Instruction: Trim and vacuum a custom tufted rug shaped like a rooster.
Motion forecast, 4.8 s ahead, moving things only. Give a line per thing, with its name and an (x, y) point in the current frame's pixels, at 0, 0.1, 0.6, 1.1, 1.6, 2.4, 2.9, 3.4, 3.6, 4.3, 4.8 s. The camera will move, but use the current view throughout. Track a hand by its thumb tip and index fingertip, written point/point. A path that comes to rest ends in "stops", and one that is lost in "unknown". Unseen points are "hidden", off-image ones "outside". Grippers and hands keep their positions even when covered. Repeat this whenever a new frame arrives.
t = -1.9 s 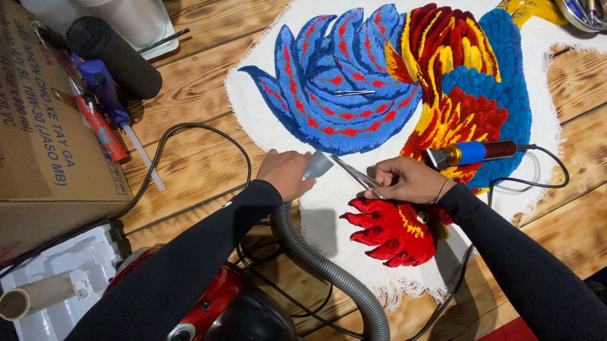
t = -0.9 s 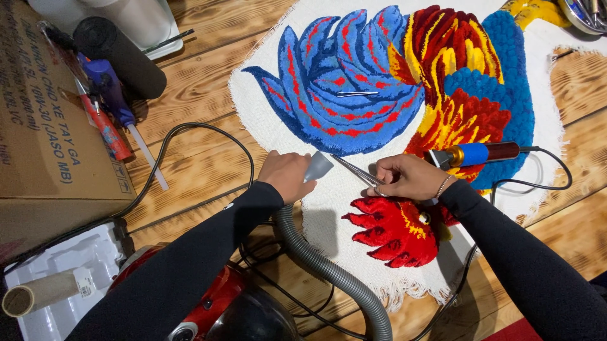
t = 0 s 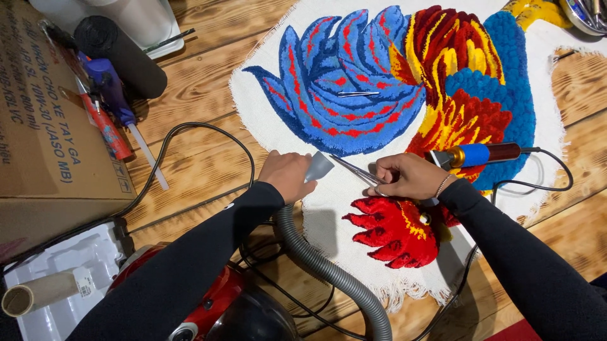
silver scissors: (358, 171) (358, 170) (357, 170) (358, 170) (362, 164) stops
right hand: (373, 194)/(392, 186) (373, 192)/(391, 185) (375, 190)/(389, 184) (371, 190)/(392, 182) (376, 177)/(390, 178) (381, 168)/(390, 169) (381, 168)/(387, 171) (383, 170)/(387, 172) (382, 171)/(386, 171) stops

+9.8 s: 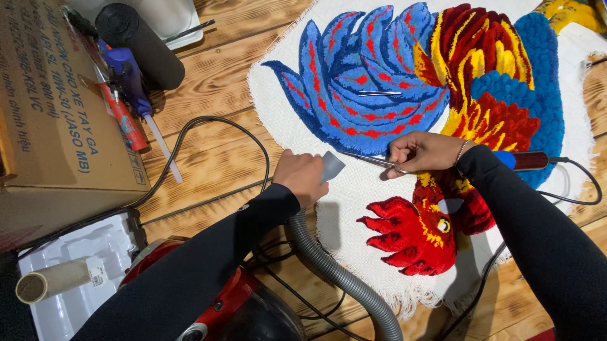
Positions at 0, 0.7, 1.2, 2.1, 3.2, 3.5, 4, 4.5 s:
silver scissors: (373, 160) (372, 160) (383, 149) (382, 142) (378, 154) stops
left hand: (321, 186)/(311, 175) (322, 186)/(311, 176) (325, 185)/(311, 176) (323, 182)/(312, 162) stops
right hand: (391, 176)/(399, 173) (388, 176)/(397, 174) (398, 174)/(407, 168) (405, 156)/(408, 142) (413, 164)/(400, 152) (408, 168)/(407, 156) (405, 163)/(406, 150) (407, 162)/(408, 151)

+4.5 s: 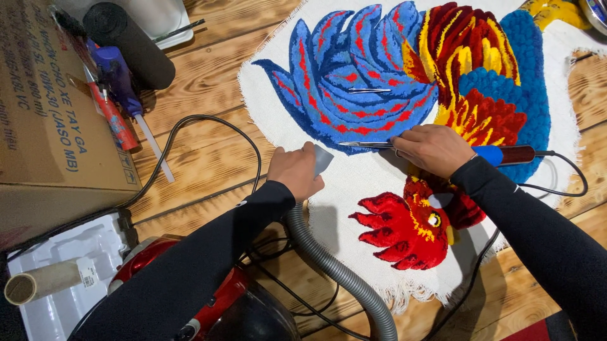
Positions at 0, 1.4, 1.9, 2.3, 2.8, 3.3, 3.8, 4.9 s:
right hand: (399, 156)/(399, 145) (392, 157)/(397, 149) (392, 158)/(397, 148) (392, 159)/(397, 148) (394, 156)/(397, 149) (393, 158)/(397, 150) (388, 161)/(393, 149) (384, 160)/(390, 148)

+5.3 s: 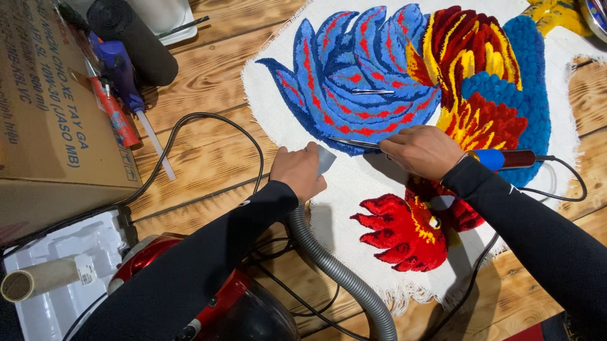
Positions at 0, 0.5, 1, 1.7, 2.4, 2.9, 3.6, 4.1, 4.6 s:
silver scissors: (362, 144) (366, 147) (358, 168) (356, 164) stops
grey ribbed vacuum hose with nozzle: (322, 259) (322, 259) (317, 254) (316, 255) (315, 251) stops
left hand: (317, 180)/(307, 159) (317, 181)/(307, 159) (307, 171)/(298, 151) (313, 175)/(308, 146) (308, 169)/(302, 148) stops
right hand: (392, 157)/(394, 150) (385, 167)/(391, 153) (365, 190)/(386, 184) (366, 175)/(371, 183) stops

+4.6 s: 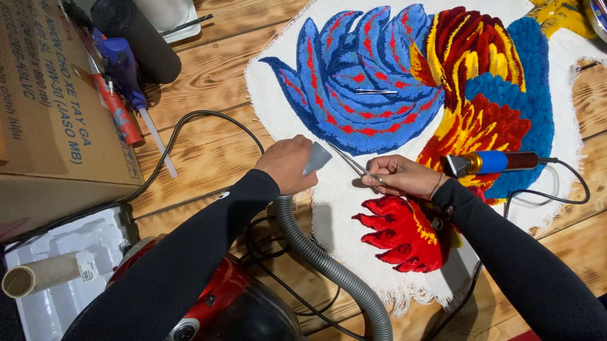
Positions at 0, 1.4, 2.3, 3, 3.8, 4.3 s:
right hand: (366, 178)/(374, 186) (364, 181)/(375, 187) (357, 189)/(375, 188) stops

